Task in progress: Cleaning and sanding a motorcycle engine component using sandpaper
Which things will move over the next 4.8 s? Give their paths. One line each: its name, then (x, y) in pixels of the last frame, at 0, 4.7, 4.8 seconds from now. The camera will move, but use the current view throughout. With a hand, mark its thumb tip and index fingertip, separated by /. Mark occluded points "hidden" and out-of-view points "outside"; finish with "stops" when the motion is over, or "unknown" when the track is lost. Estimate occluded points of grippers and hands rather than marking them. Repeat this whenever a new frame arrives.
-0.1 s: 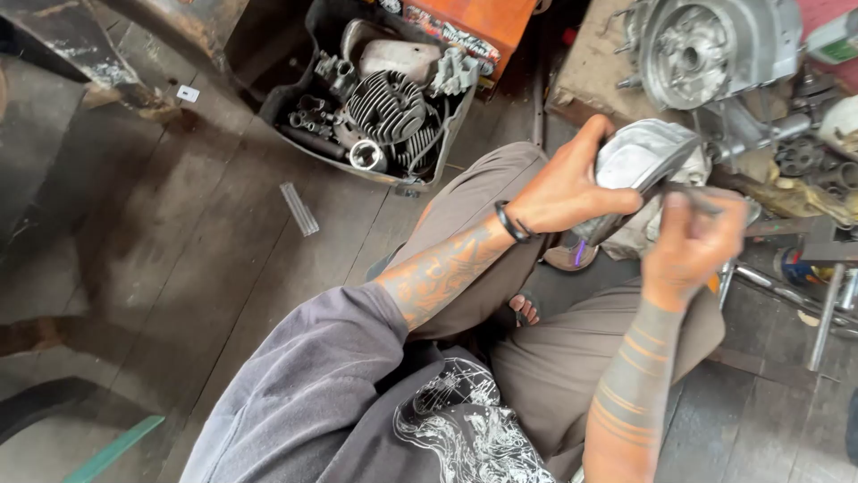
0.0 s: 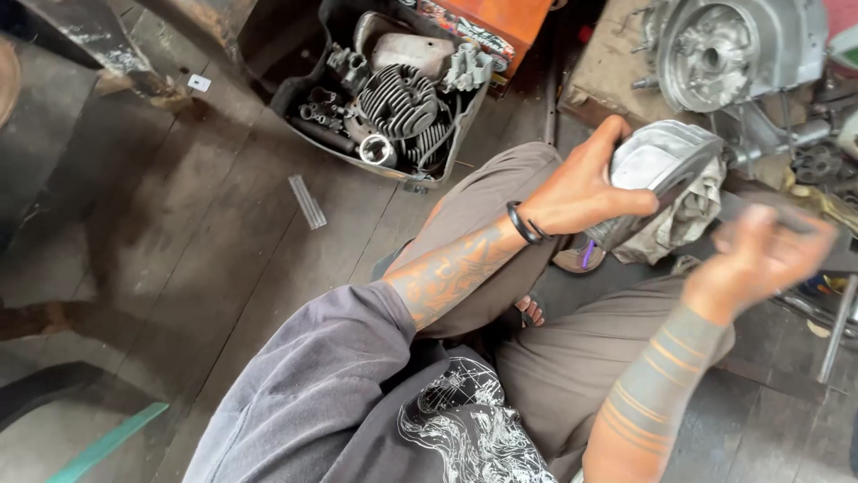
finned metal cylinder head: (657, 174) (548, 98) (584, 113)
folded dark sandpaper: (764, 215) (715, 201) (731, 196)
left hand: (647, 202)/(632, 152) (505, 93)/(516, 63) (536, 118)/(559, 75)
right hand: (763, 209)/(784, 221) (702, 213)/(729, 200) (714, 206)/(748, 190)

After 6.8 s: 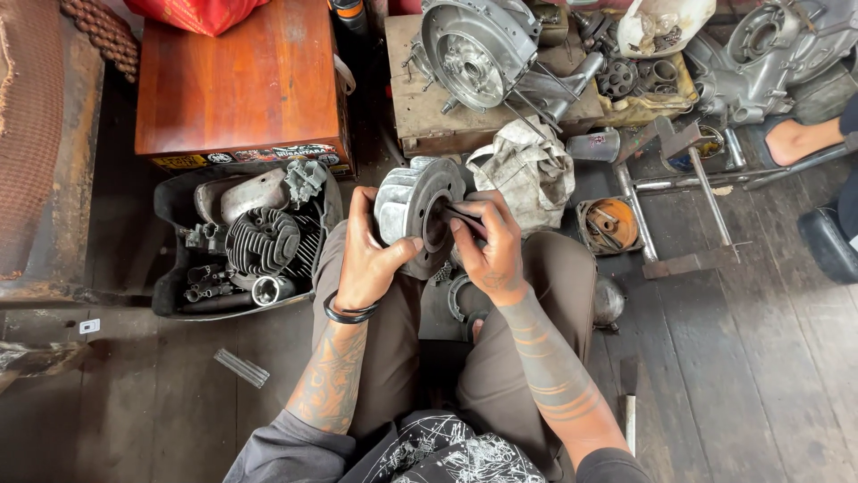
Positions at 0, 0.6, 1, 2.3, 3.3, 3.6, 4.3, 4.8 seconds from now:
finned metal cylinder head: (421, 213) (418, 211) (433, 207) (422, 203) (430, 207) (425, 206) (436, 199) (444, 207)
folded dark sandpaper: (459, 217) (457, 215) (694, 251) (748, 424) (521, 224) (478, 222) (475, 207) (497, 211)
left hand: (426, 241)/(397, 201) (427, 244)/(397, 201) (421, 246)/(392, 199) (385, 237)/(377, 174) (399, 239)/(391, 186) (396, 242)/(384, 183) (414, 238)/(394, 176) (450, 240)/(424, 198)
right hand: (450, 218)/(450, 210) (451, 217)/(451, 208) (677, 244)/(696, 237) (754, 432)/(822, 439) (524, 233)/(533, 215) (475, 230)/(477, 213) (467, 221)/(471, 209) (495, 215)/(500, 194)

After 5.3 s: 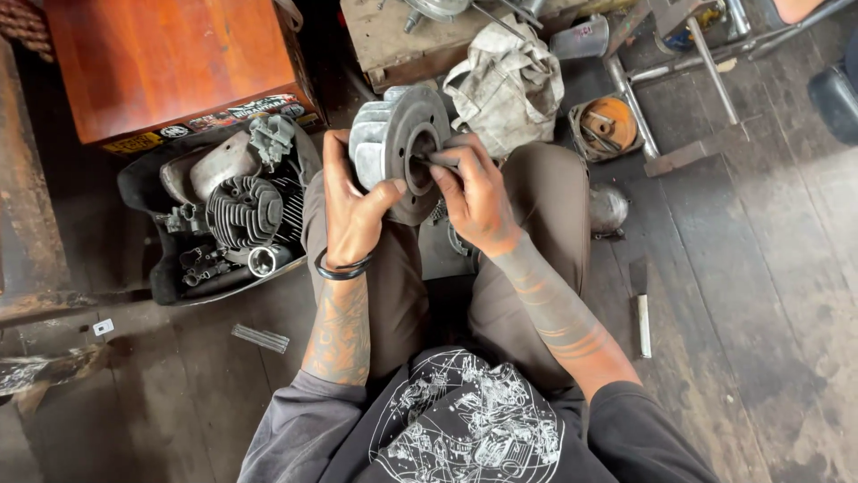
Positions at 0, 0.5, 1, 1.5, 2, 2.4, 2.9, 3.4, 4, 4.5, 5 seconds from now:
finned metal cylinder head: (399, 150) (401, 157) (408, 166) (396, 165) (372, 171) (367, 168) (357, 170) (367, 174) (372, 169) (368, 170) (375, 171)
folded dark sandpaper: (433, 160) (432, 163) (451, 160) (427, 176) (410, 181) (406, 186) (402, 178) (418, 174) (415, 163) (411, 165) (417, 164)
left hand: (412, 190)/(374, 145) (402, 196)/(363, 149) (402, 206)/(363, 151) (390, 200)/(344, 141) (379, 201)/(343, 160) (376, 185)/(342, 150) (376, 201)/(314, 142) (394, 220)/(340, 144) (390, 217)/(342, 142) (387, 220)/(327, 148) (394, 224)/(334, 152)
right hand: (437, 164)/(434, 158) (438, 165)/(436, 159) (449, 170)/(449, 162) (433, 178)/(428, 166) (410, 179)/(401, 174) (404, 186)/(400, 184) (403, 176)/(396, 175) (413, 178)/(412, 172) (417, 176)/(420, 176) (411, 174)/(412, 177) (420, 178)/(423, 178)

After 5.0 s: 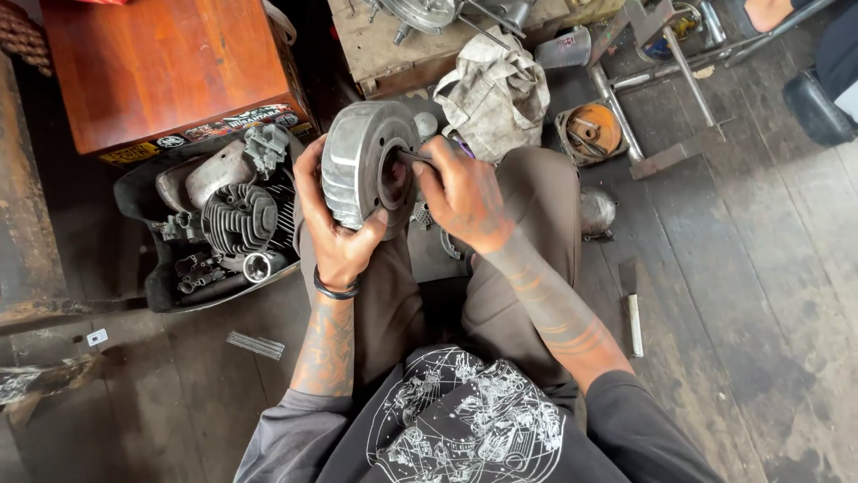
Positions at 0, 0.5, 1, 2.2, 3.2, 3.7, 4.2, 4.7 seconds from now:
finned metal cylinder head: (370, 165) (363, 174) (367, 177) (373, 174) (364, 171) (348, 185) (362, 174) (372, 165)
folded dark sandpaper: (412, 157) (403, 162) (404, 172) (409, 172) (400, 165) (401, 175) (435, 167) (450, 155)
left hand: (389, 217)/(329, 146) (377, 219)/(319, 149) (380, 223)/(326, 152) (387, 222)/(335, 152) (379, 224)/(324, 156) (377, 235)/(317, 164) (399, 226)/(328, 157) (414, 215)/(334, 151)
right hand: (414, 171)/(417, 171) (406, 178)/(410, 171) (410, 183)/(410, 177) (414, 186)/(419, 184) (404, 181)/(410, 179) (407, 190)/(409, 185) (432, 179)/(426, 161) (447, 170)/(441, 152)

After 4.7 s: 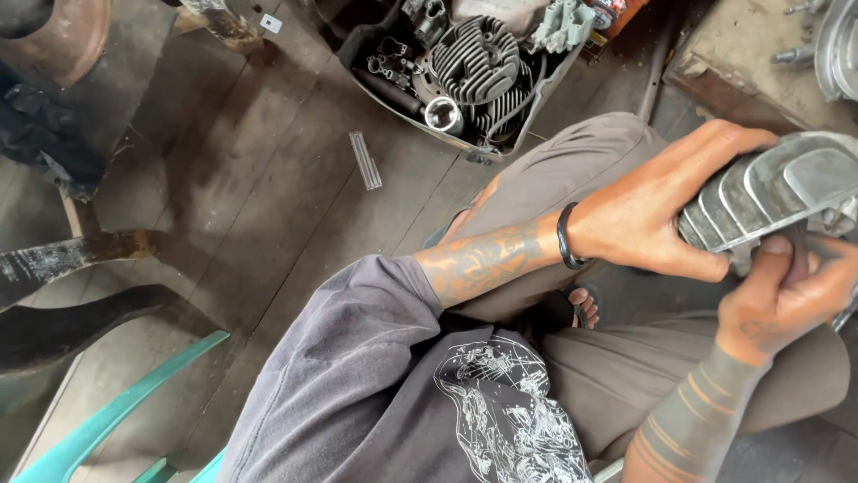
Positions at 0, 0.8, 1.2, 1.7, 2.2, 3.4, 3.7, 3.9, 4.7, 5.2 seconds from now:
finned metal cylinder head: (774, 192) (759, 188) (760, 184) (766, 185) (772, 177) (760, 191) (759, 186) stops
folded dark sandpaper: (796, 247) (772, 238) (746, 243) (749, 249) (762, 239) (752, 246) (760, 237) (742, 240) (739, 238) (734, 233)
left hand: (720, 262)/(769, 144) (709, 250)/(757, 136) (714, 247)/(760, 131) (716, 250)/(764, 140) (719, 248)/(767, 129) (712, 255)/(763, 141) (710, 250)/(769, 135) (710, 248)/(766, 132) (708, 246)/(770, 133) (700, 246)/(765, 137)
right hand: (769, 252)/(791, 235) (751, 242)/(773, 224) (737, 242)/(754, 227) (737, 248)/(755, 231) (753, 238)/(784, 212) (741, 244)/(751, 233) (740, 225)/(744, 237) (729, 219)/(734, 229) (734, 220)/(738, 231) (736, 223)/(733, 232)

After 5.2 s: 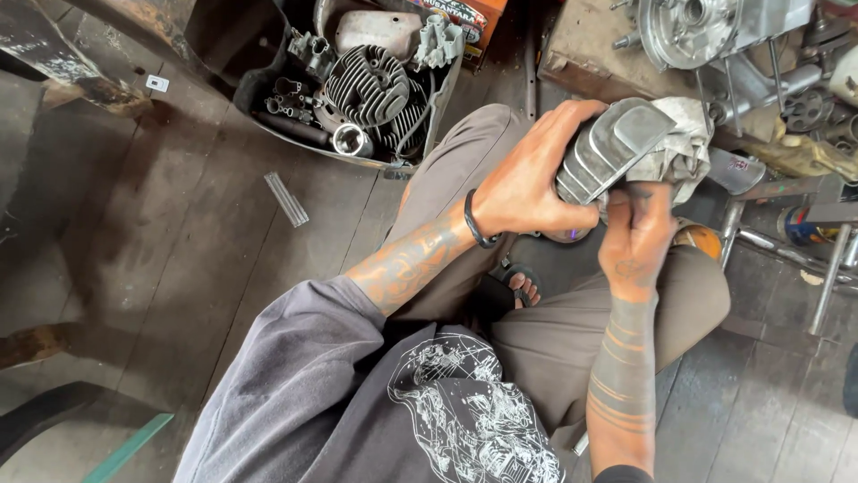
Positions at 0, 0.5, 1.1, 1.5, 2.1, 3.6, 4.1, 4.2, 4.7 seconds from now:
folded dark sandpaper: (621, 195) (633, 186) (616, 193) (619, 194) (619, 177) (616, 184) (612, 178) (627, 170) (620, 170)
left hand: (591, 212)/(609, 111) (589, 215)/(605, 110) (589, 203)/(611, 114) (590, 206)/(608, 111) (590, 211)/(604, 95) (584, 201)/(596, 90) (585, 197)/(596, 83) (584, 197)/(594, 82) (581, 201)/(589, 95)

